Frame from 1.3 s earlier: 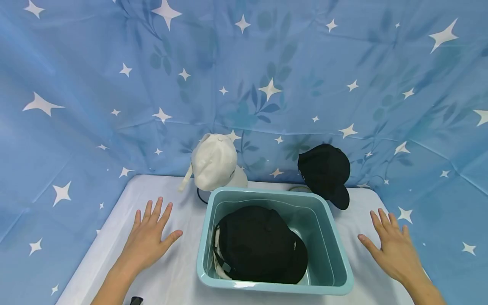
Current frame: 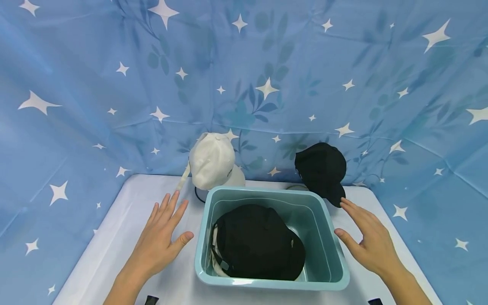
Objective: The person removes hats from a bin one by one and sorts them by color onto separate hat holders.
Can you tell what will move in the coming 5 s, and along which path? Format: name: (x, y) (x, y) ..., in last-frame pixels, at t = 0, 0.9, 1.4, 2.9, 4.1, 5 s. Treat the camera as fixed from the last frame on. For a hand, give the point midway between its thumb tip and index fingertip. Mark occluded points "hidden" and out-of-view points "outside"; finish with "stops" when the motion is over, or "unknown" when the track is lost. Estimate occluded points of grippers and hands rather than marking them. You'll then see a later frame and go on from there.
left hand: (193, 216) (211, 227) stops
right hand: (340, 217) (306, 223) (294, 225) (277, 238) (281, 234) (291, 224)

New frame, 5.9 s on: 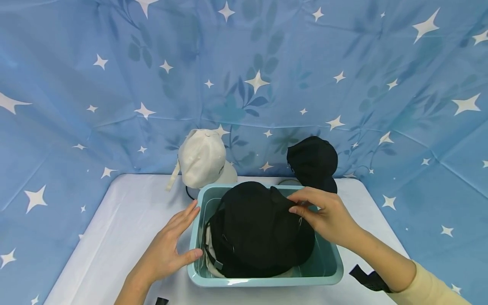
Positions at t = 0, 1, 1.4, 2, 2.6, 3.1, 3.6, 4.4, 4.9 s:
black baseball cap: (265, 225) (281, 197) (294, 181) (309, 161) (321, 147) (325, 146) (326, 154) (325, 159) (323, 163)
right hand: (294, 208) (314, 178) (327, 160) (346, 140) (359, 121) (359, 119) (355, 130) (351, 137) (348, 140)

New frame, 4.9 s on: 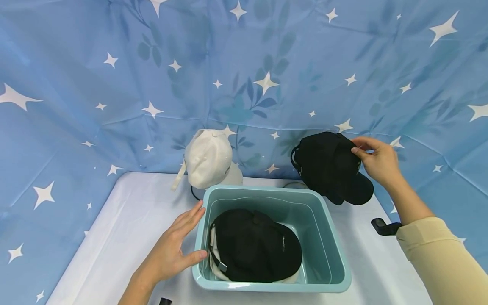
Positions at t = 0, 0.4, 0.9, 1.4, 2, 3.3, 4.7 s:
black baseball cap: (332, 167) (328, 168) (324, 169) stops
right hand: (358, 144) (354, 145) (351, 149) (350, 152) (353, 151) (353, 152) (314, 189)

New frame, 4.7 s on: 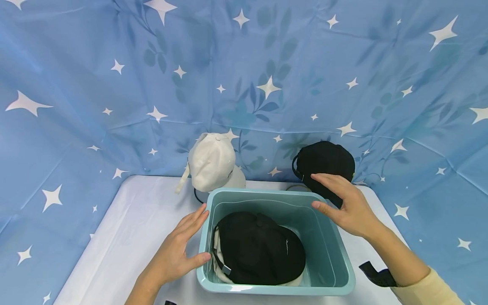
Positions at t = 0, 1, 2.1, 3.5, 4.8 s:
right hand: (317, 191) (292, 213) (278, 227) (274, 235) (279, 233)

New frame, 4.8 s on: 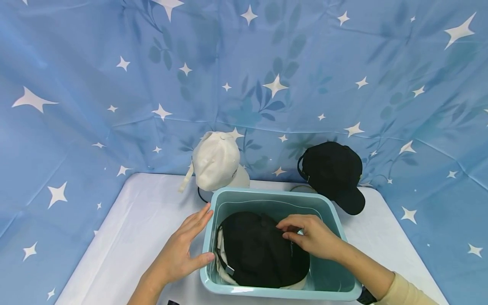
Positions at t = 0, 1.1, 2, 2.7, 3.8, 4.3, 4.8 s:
black cap with metal buckle: (264, 250) (268, 246) (274, 238) (281, 232) (294, 217) (315, 201) (324, 184)
right hand: (284, 234) (291, 227) (308, 218) (314, 210) (332, 194) (355, 179) (367, 161)

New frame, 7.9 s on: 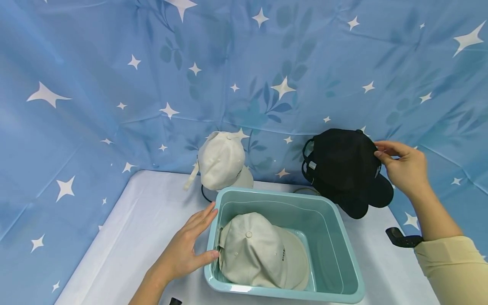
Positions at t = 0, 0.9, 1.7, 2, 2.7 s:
black cap with metal buckle: (349, 167) (343, 176) (340, 177) stops
right hand: (383, 147) (375, 157) (374, 164) (375, 167) (380, 163)

